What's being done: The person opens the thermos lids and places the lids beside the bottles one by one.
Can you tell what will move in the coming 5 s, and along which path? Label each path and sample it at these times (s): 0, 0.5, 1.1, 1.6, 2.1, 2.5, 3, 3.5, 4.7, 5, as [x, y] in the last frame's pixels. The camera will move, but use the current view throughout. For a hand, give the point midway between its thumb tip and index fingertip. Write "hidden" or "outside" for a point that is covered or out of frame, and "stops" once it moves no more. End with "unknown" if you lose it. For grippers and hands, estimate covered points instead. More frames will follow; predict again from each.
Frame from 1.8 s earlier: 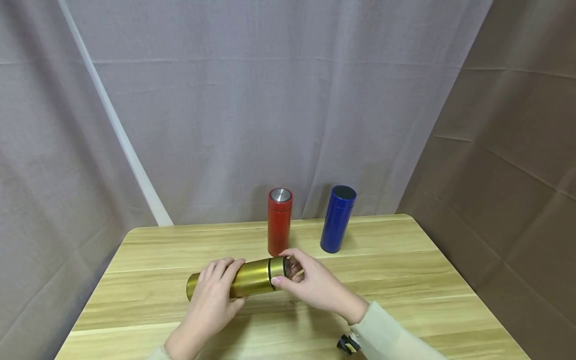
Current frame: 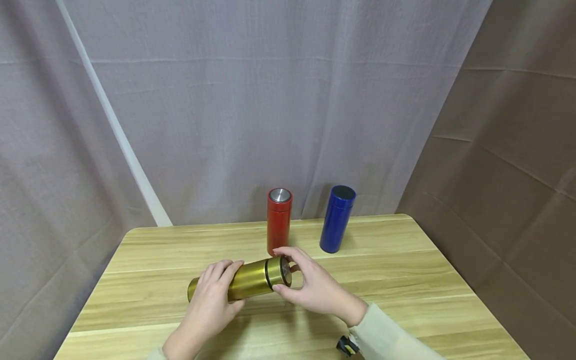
gold thermos bottle: [230, 283] [230, 281] [230, 282] [229, 282] [228, 283] [229, 283] [229, 285] [231, 284] [212, 242] [214, 238]
gold thermos lid: [278, 272] [280, 274] [279, 273] [279, 274] [279, 278] [280, 280] [281, 281] [283, 275] [268, 268] [254, 270]
left hand: [254, 280] [254, 278] [254, 278] [253, 278] [253, 280] [251, 280] [251, 281] [245, 283] [227, 237] [228, 235]
right hand: [283, 268] [290, 260] [286, 265] [285, 271] [284, 273] [285, 278] [287, 280] [291, 275] [276, 268] [263, 269]

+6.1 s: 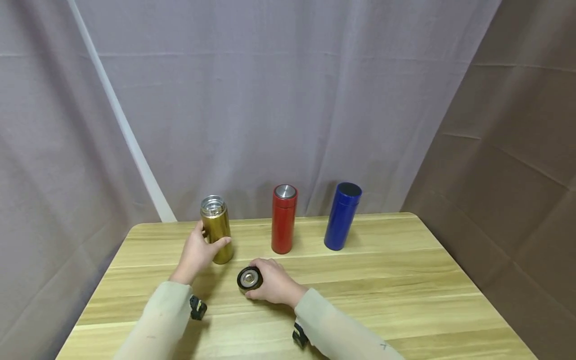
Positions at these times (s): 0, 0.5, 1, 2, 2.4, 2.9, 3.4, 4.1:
left hand: [232, 229] [231, 229] [233, 227] [232, 228] [232, 238] [240, 245] [261, 239] [284, 225]
right hand: [258, 279] [258, 281] [258, 281] [272, 267] [298, 254] [310, 245] [314, 227] [303, 205]

